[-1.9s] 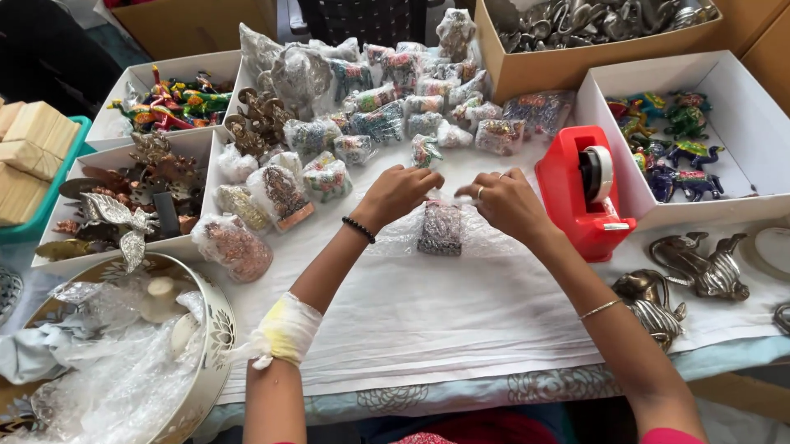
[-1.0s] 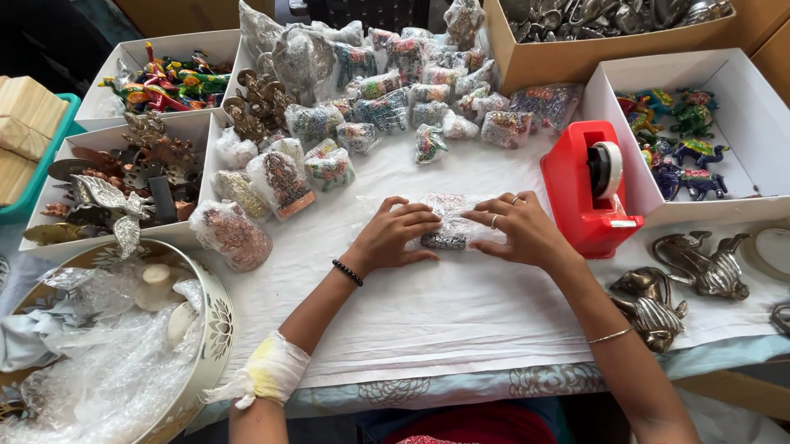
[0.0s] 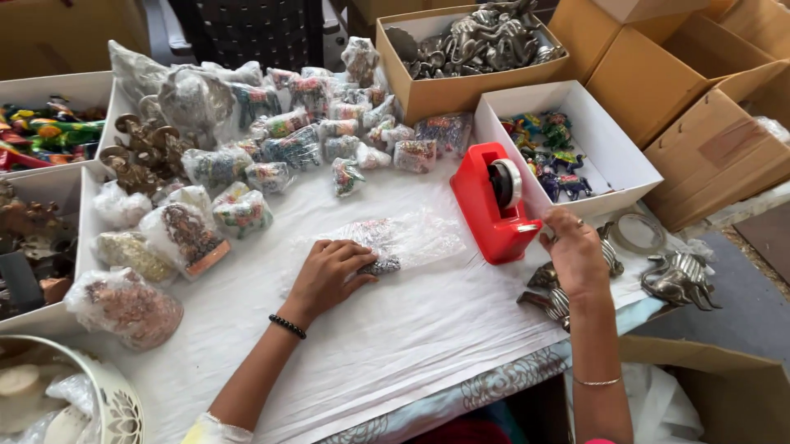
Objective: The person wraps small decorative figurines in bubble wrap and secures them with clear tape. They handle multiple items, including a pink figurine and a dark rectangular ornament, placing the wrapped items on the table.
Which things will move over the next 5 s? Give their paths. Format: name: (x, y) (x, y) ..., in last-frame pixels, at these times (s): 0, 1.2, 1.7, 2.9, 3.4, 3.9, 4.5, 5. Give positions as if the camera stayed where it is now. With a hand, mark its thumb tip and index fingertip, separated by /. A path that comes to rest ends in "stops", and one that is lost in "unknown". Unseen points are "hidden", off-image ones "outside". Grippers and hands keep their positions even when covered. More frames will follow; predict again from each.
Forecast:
dark rectangular ornament: (377, 252) (374, 246) (381, 260) (398, 248) stops
left hand: (375, 278)/(374, 257) (370, 272)/(381, 246) (370, 271)/(383, 270) (379, 305)/(391, 297) (396, 320)/(404, 305) (400, 312)/(402, 302) (394, 303)/(401, 296) (401, 305)/(399, 290)
right hand: (554, 214)/(549, 215) (428, 237)/(387, 260) (388, 220)/(388, 217) (450, 300)/(432, 317) (430, 302)/(425, 301) (419, 307)/(415, 301) (422, 337)/(407, 308) (413, 288)/(415, 276)

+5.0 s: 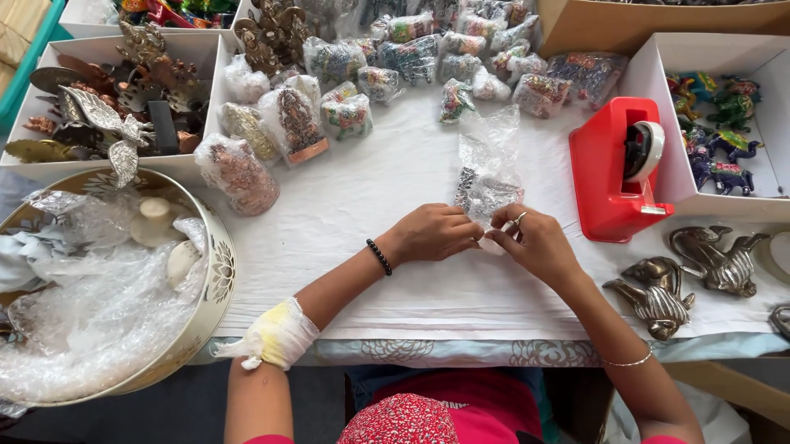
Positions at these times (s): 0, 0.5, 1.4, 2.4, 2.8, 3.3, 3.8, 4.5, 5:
dark rectangular ornament: (488, 195) (488, 197) (492, 201) (493, 205) (492, 200) (492, 204) (485, 201) (482, 223) (488, 220)
bubble wrap sheet: (489, 179) (493, 176) (498, 180) (501, 186) (501, 178) (501, 175) (499, 173) (489, 222) (491, 206)
left hand: (477, 250)/(479, 235) (477, 249)/(490, 224) (480, 242)/(487, 219) (492, 222)/(487, 160) (496, 179)/(490, 125) (500, 186)/(471, 161) (488, 179)/(479, 165) (478, 204)/(489, 203) (482, 192)/(491, 187)
right hand: (493, 237)/(498, 226) (493, 238)/(491, 226) (492, 248)/(499, 223) (509, 212)/(522, 183) (502, 203)/(525, 155) (511, 189)/(536, 143) (508, 186)/(523, 173) (506, 204)/(493, 191) (509, 199)/(498, 188)

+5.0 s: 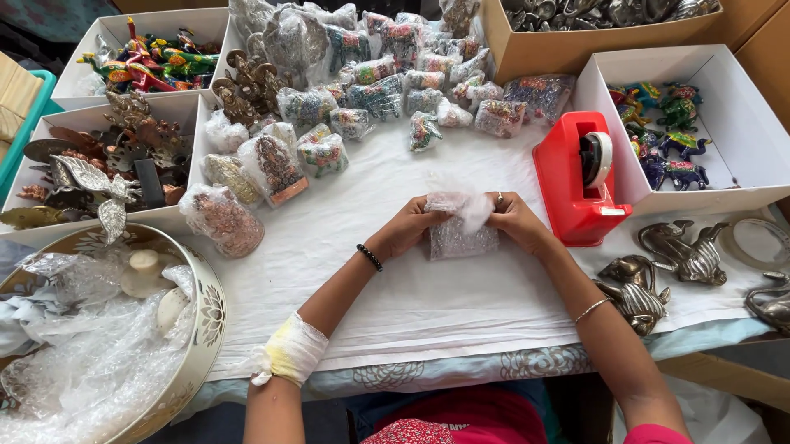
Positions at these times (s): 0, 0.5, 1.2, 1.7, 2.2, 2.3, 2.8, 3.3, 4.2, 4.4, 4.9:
bubble wrap sheet: (462, 224) (460, 209) (455, 210) (458, 218) (462, 221) (461, 220) (459, 222) (465, 229) (472, 224) (472, 222) (469, 215)
left hand: (450, 213)/(460, 207) (450, 195)/(460, 196) (437, 181)/(445, 168) (438, 182)/(446, 174) (411, 162)/(447, 171) (424, 166)/(448, 169) (450, 206)/(454, 190) (446, 225)/(448, 212) (463, 258)/(461, 230) (462, 254)/(458, 231) (479, 216)/(463, 163)
right hand: (477, 217)/(467, 207) (472, 193)/(469, 182) (480, 164)/(463, 172) (474, 179)/(463, 165) (472, 189)/(468, 182) (470, 191)/(468, 180) (467, 203)/(461, 190) (480, 214)/(471, 208) (627, 171)/(620, 182) (618, 184)/(614, 194) (648, 187)/(637, 188)

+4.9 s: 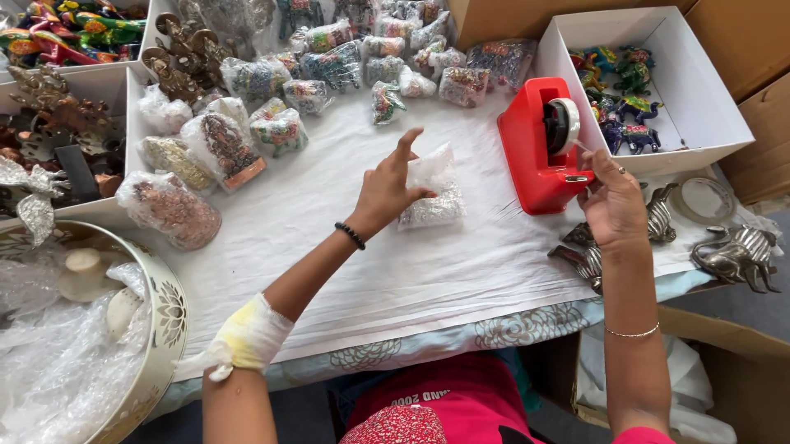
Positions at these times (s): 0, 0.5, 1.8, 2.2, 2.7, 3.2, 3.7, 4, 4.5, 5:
dark rectangular ornament: (431, 205) (433, 203) (424, 184) (423, 183) (435, 180) (420, 170) (400, 186) (351, 218) (220, 181) (219, 179)
bubble wrap sheet: (431, 192) (434, 199) (423, 182) (423, 182) (435, 180) (420, 169) (400, 186) (351, 218) (220, 181) (219, 179)
strip of clear tape: (580, 148) (571, 163) (429, 196) hidden hidden hidden hidden hidden hidden hidden
left hand: (441, 194)/(421, 138) (417, 175)/(422, 182) (409, 204)/(404, 195) (413, 205)/(410, 180) (420, 198)/(409, 167) (373, 156)/(400, 151) (381, 188)/(380, 174) (327, 223)/(330, 221) (221, 199)/(208, 198) (231, 204)/(207, 205)
right hand: (605, 153)/(595, 155) (585, 184)/(588, 168) (425, 191)/(434, 204) (433, 211)/(472, 223) (458, 141)/(460, 154) (429, 184)/(427, 178) (423, 187)/(423, 171) (408, 204)/(406, 184) (414, 200)/(410, 189) (318, 237)/(290, 204)

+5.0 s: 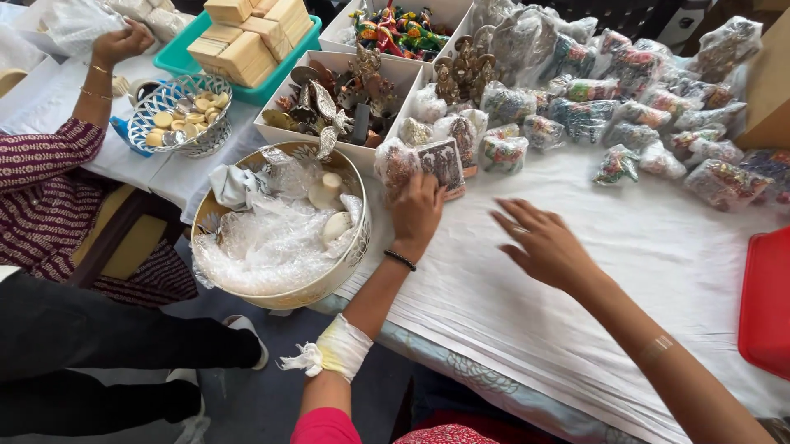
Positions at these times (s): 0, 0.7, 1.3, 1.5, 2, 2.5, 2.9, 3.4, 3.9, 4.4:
small clear bubble wrap sheet: (290, 173) (290, 173) (290, 173) (290, 173) (272, 151) (469, 162) (548, 211) (573, 208) (567, 221) (586, 233)
silver bird ornament: (328, 111) (328, 111) (328, 111) (311, 107) (324, 105) hidden hidden hidden hidden hidden
left hand: (444, 189)/(429, 181) (473, 208)/(465, 205) (485, 209)/(476, 209) (488, 192)/(479, 182) (481, 194)/(474, 191) (497, 190)/(510, 189) (541, 211)/(542, 192) (497, 171)/(505, 171) (528, 200)/(505, 179) (542, 205)/(543, 180)
right hand: (498, 248)/(490, 211) (438, 166)/(420, 166) (386, 113)/(361, 104) (326, 106)/(310, 103) (286, 165)/(288, 163) (498, 150)/(512, 142) (581, 203)/(588, 194) (645, 230)/(648, 237) (583, 256)/(606, 222) (639, 228)/(623, 228)

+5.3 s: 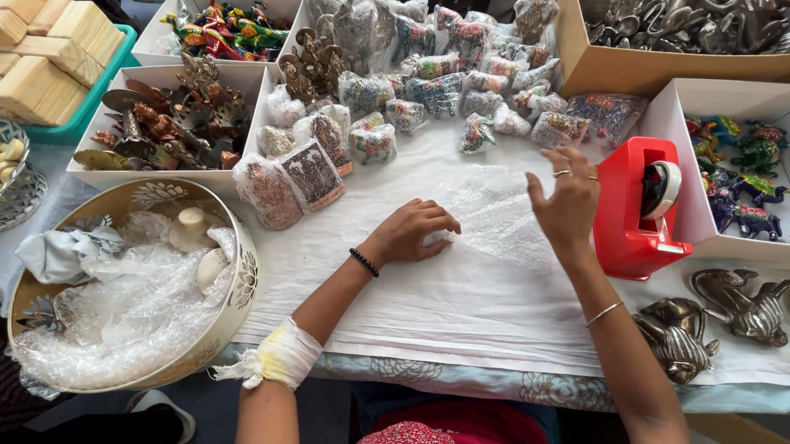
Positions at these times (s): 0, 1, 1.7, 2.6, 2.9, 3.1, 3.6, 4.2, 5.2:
small clear bubble wrap sheet: (496, 216) (475, 214) (494, 222) (482, 220) stops
silver bird ornament: hidden hidden hidden hidden hidden (124, 119) (103, 84) (181, 96) (242, 107)
left hand: (448, 243)/(454, 235) (440, 224)/(430, 184) (487, 218)/(482, 184) (196, 126)/(178, 108) (154, 100)/(142, 106) (81, 67)/(72, 77) outside/(3, 46) (187, 152)/(164, 142) (74, 80)/(2, 13)
right hand: (530, 175)/(548, 153) (482, 238)/(502, 187) (482, 242)/(503, 194) (494, 245)/(508, 200) (495, 246)/(508, 202) (494, 246)/(506, 203) (495, 246)/(507, 206) stops

